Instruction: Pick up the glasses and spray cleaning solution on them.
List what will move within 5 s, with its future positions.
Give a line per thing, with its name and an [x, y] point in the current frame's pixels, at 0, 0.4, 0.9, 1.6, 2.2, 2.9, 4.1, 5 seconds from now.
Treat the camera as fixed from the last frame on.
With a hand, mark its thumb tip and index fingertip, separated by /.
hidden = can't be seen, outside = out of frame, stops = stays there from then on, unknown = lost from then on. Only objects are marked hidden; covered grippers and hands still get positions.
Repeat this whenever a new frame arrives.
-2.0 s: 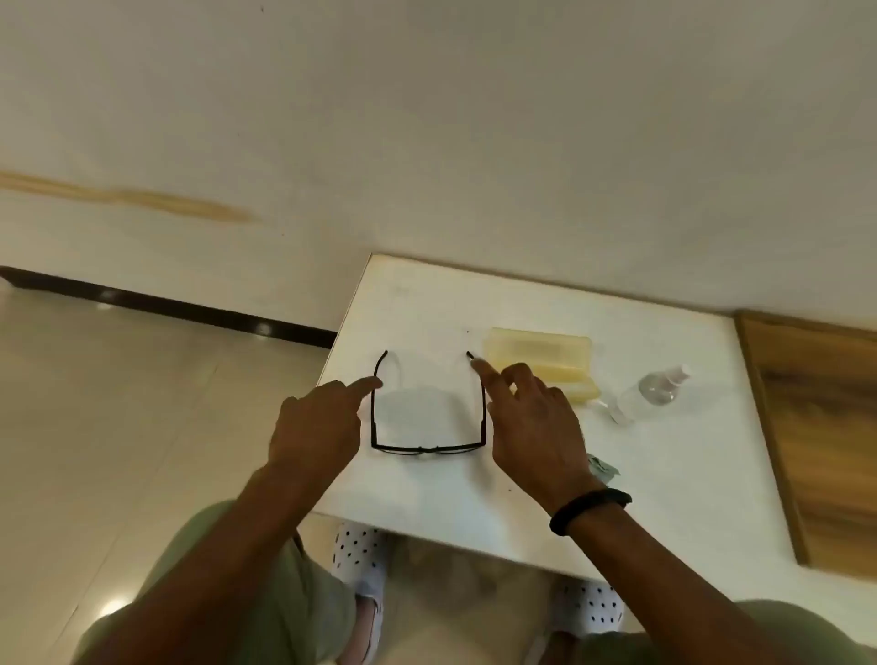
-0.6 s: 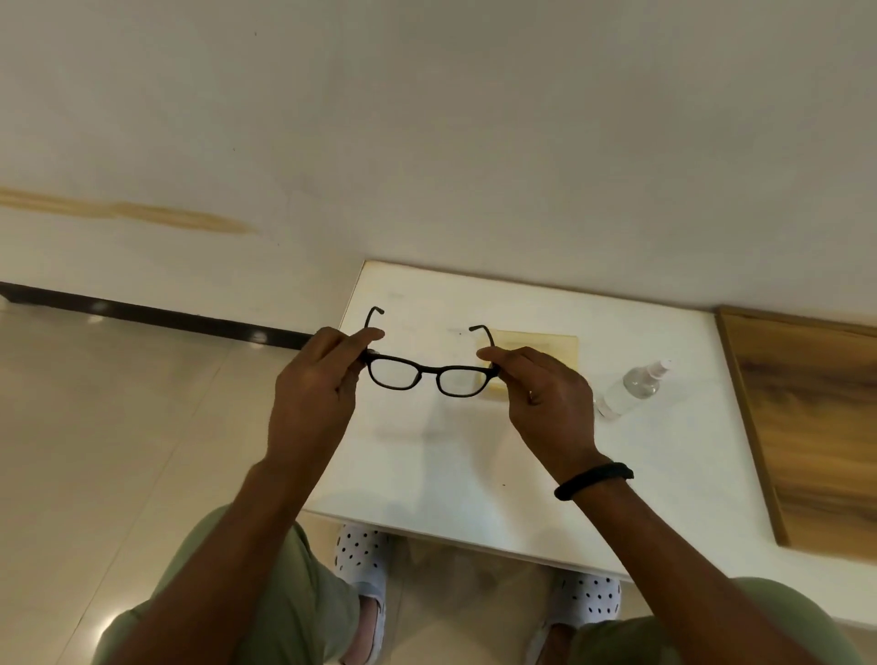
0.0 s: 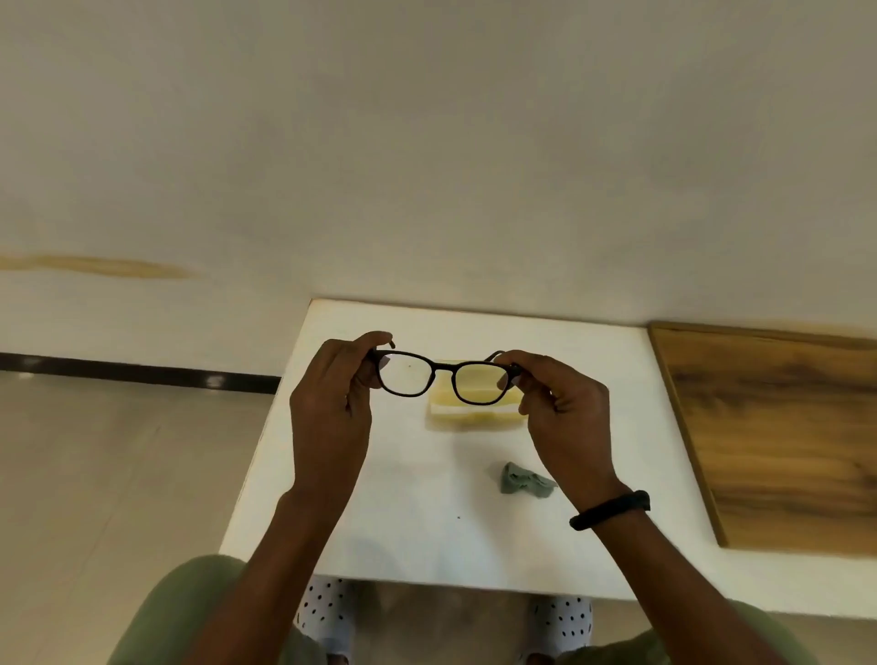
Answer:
black-framed glasses: [444, 367] [499, 346] [516, 336] [511, 331] [500, 329] [511, 338] [495, 335] [509, 370]
clear spray bottle: [573, 408] [573, 408] [573, 408] [566, 390] [498, 434] [488, 430] [565, 396] [558, 392]
left hand: [362, 361]/[381, 336] [400, 355]/[431, 331] [416, 352]/[446, 327] [414, 352]/[441, 329] [412, 347]/[435, 330] [418, 359]/[438, 335] [400, 352]/[425, 326] [472, 376]/[484, 349]
right hand: [532, 384]/[501, 359] [577, 365]/[569, 335] [577, 428]/[622, 382] [550, 404]/[577, 352] [468, 438]/[487, 365] [454, 427]/[472, 366] [527, 391]/[575, 324] [553, 382]/[562, 390]

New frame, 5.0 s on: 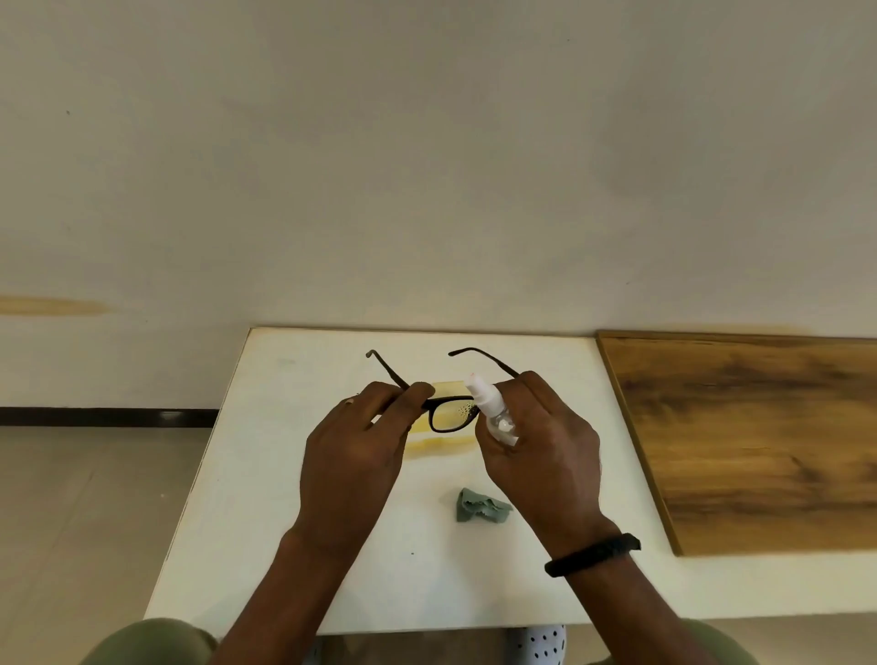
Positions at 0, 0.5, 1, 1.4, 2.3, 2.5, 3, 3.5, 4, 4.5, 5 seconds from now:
black-framed glasses: [438, 402] [495, 388] [457, 412] [410, 354] [449, 379] [448, 378] [424, 363] [422, 365] [402, 356] [417, 371] [417, 373]
clear spray bottle: [497, 417] [538, 420] [503, 431] [491, 432] [422, 452] [424, 453] [458, 439] [469, 430] [544, 412] [552, 404] [549, 412]
left hand: [406, 408]/[417, 378] [435, 415]/[447, 411] [433, 414]/[444, 407] [334, 377]/[340, 364] [378, 402]/[373, 374] [376, 405]/[371, 377] [343, 384]/[351, 364] [341, 385]/[347, 365] [325, 375]/[329, 359] [340, 378]/[343, 363] [331, 387]/[341, 366]
right hand: [490, 408]/[499, 416] [496, 398]/[499, 391] [463, 416]/[464, 403] [461, 434]/[491, 386] [390, 457]/[403, 398] [391, 455]/[403, 403] [425, 441]/[447, 383] [432, 432]/[453, 378] [517, 417]/[535, 378] [531, 404]/[546, 395] [524, 422]/[551, 382]

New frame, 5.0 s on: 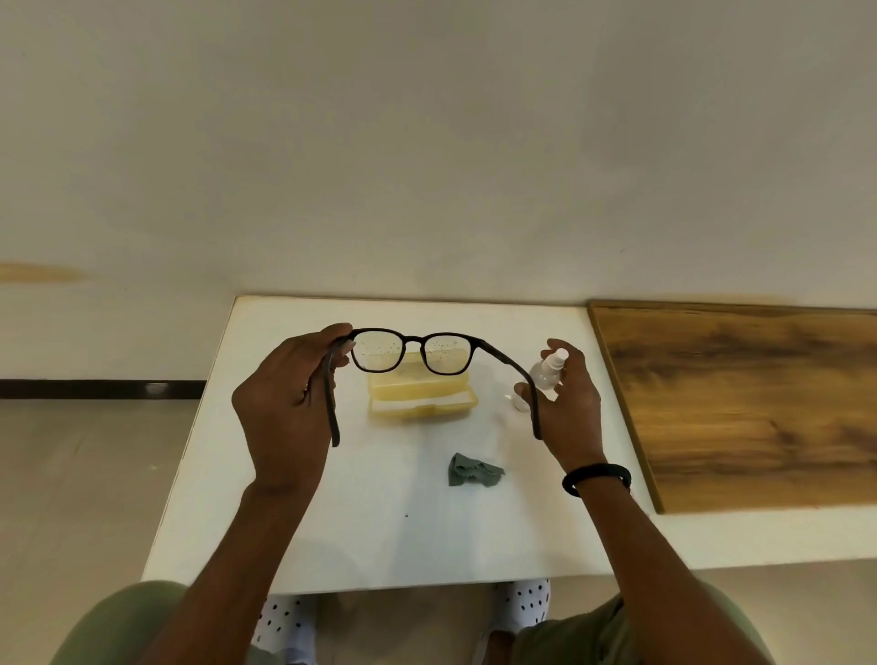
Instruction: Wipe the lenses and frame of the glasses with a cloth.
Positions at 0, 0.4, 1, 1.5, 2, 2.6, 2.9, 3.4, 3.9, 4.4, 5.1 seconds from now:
black-framed glasses: [414, 339] [407, 337] [415, 339] [410, 341] [421, 344] [406, 342] [487, 359] [420, 350] [417, 347] [416, 351] [423, 351]
small blue-green cloth: [474, 470] [474, 470] [451, 476] [451, 459] [426, 405] [423, 345] [408, 360] [418, 377] [432, 362] [411, 379] [440, 365]
left hand: [326, 352]/[336, 331] [319, 350]/[331, 329] [327, 350]/[339, 328] [323, 348]/[337, 327] [347, 353]/[350, 334] [372, 359]/[373, 335] [371, 369]/[378, 345] [366, 365]/[374, 338] [369, 366]/[379, 341] [364, 368]/[377, 339] [381, 362]/[386, 347]
right hand: [518, 389]/[545, 350] [569, 375]/[573, 393] [456, 458]/[472, 451] [463, 456]/[459, 452] [441, 411]/[439, 395] [428, 344]/[435, 351] [407, 359]/[411, 365] [415, 384]/[426, 389] [430, 366]/[446, 371] [401, 378]/[409, 384] [435, 363]/[446, 370]

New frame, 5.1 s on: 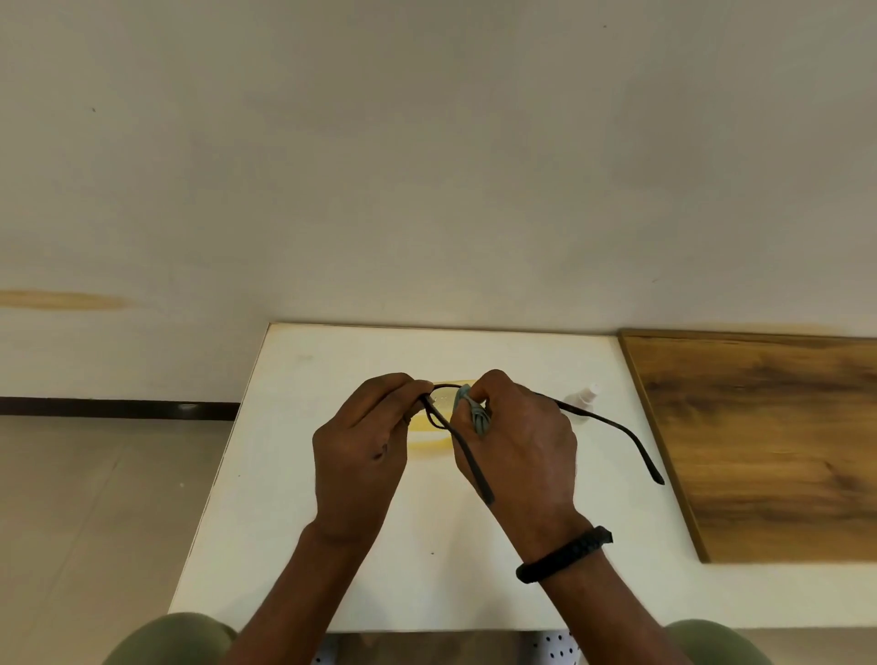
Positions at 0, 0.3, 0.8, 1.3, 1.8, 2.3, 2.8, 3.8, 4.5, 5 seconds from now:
black-framed glasses: [452, 387] [439, 388] [453, 376] [467, 382] [464, 388] [472, 393] [462, 390] [471, 352] [449, 382] [444, 386]
small blue-green cloth: [473, 409] [446, 419] [512, 408] [506, 405] [502, 418] [509, 409] [498, 418] [470, 412] [480, 401] [545, 378]
left hand: [409, 397]/[414, 381] [406, 397]/[408, 381] [384, 386]/[384, 371] [395, 389]/[397, 371] [395, 388]/[397, 375] [400, 387]/[403, 375] [390, 386]/[395, 376] [434, 403]/[431, 398] [446, 401]/[434, 388] [434, 398]/[429, 386]
right hand: [464, 398]/[474, 406] [431, 414]/[435, 414] [512, 401]/[521, 417] [503, 401]/[506, 401] [500, 415]/[510, 430] [504, 401]/[515, 415] [495, 413]/[504, 426] [450, 405]/[444, 388] [478, 375]/[462, 378] [540, 351]/[526, 350]

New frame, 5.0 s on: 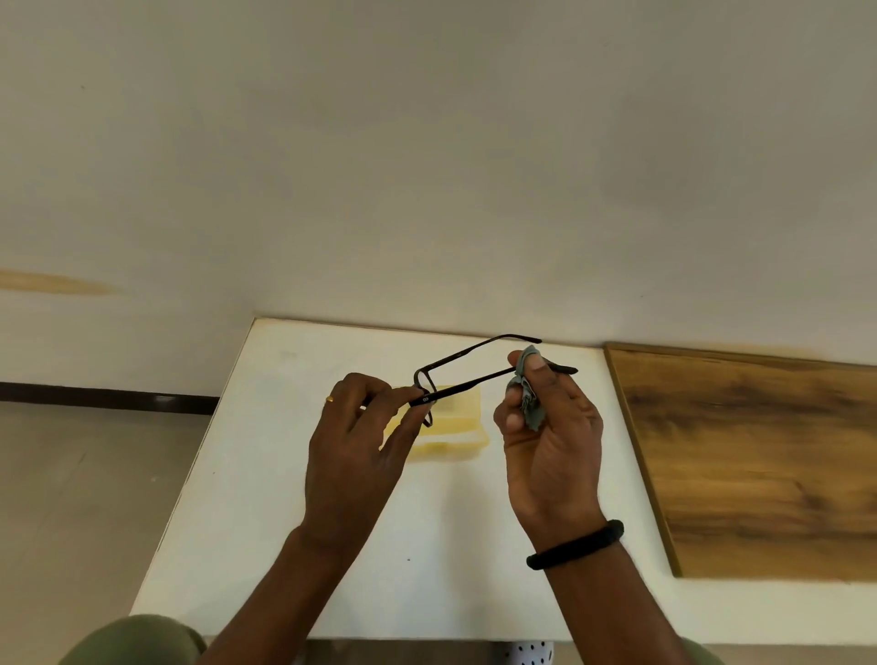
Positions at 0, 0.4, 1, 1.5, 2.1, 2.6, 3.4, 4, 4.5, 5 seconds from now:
black-framed glasses: [428, 391] [422, 389] [409, 382] [406, 379] [433, 384] [414, 421] [360, 357] [409, 380] [420, 377] [424, 381]
small blue-green cloth: [529, 388] [547, 385] [549, 386] [443, 415] [457, 413] [477, 436] [474, 407] [444, 404] stops
left hand: [416, 402]/[412, 390] [415, 401]/[409, 392] [402, 396]/[396, 384] [396, 394]/[388, 379] [431, 415]/[431, 393] [369, 380]/[389, 390] [347, 360]/[343, 348] [396, 396]/[407, 382] [416, 404]/[418, 405] [418, 408]/[417, 406]
right hand: [525, 360]/[511, 359] [545, 360]/[529, 355] [549, 362]/[533, 355] [443, 402]/[428, 391] [458, 395]/[443, 400] [467, 422]/[453, 434] [479, 403]/[472, 377] [452, 412]/[420, 389] [433, 418]/[431, 395] [434, 413]/[434, 403]

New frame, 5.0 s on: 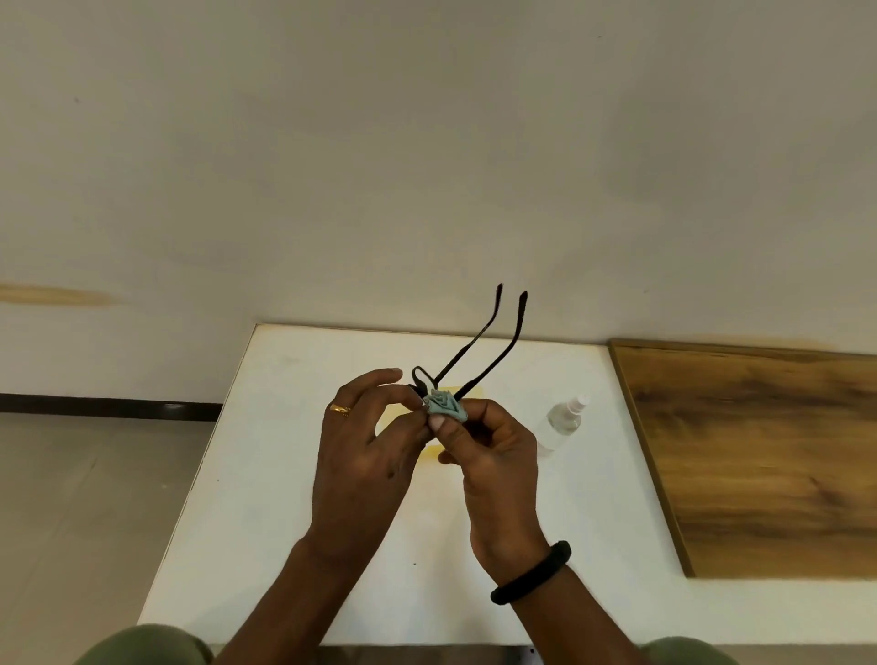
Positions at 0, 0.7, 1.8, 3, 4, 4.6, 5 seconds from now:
black-framed glasses: [428, 384] [427, 385] [403, 394] [414, 420] [450, 409] [457, 405] [455, 372]
small blue-green cloth: [445, 406] [475, 396] [529, 377] [433, 433] [464, 420] [473, 413] [479, 398]
left hand: [422, 411]/[421, 409] [438, 413]/[430, 408] [376, 395]/[389, 381] [379, 384]/[376, 393] [361, 392]/[400, 363] [383, 386]/[387, 378] [369, 385]/[378, 377]
right hand: [438, 416]/[438, 406] [466, 404]/[460, 395] [536, 380]/[518, 372] [456, 440]/[434, 415] [484, 428]/[463, 420] [489, 417]/[470, 398] [484, 400]/[482, 375]

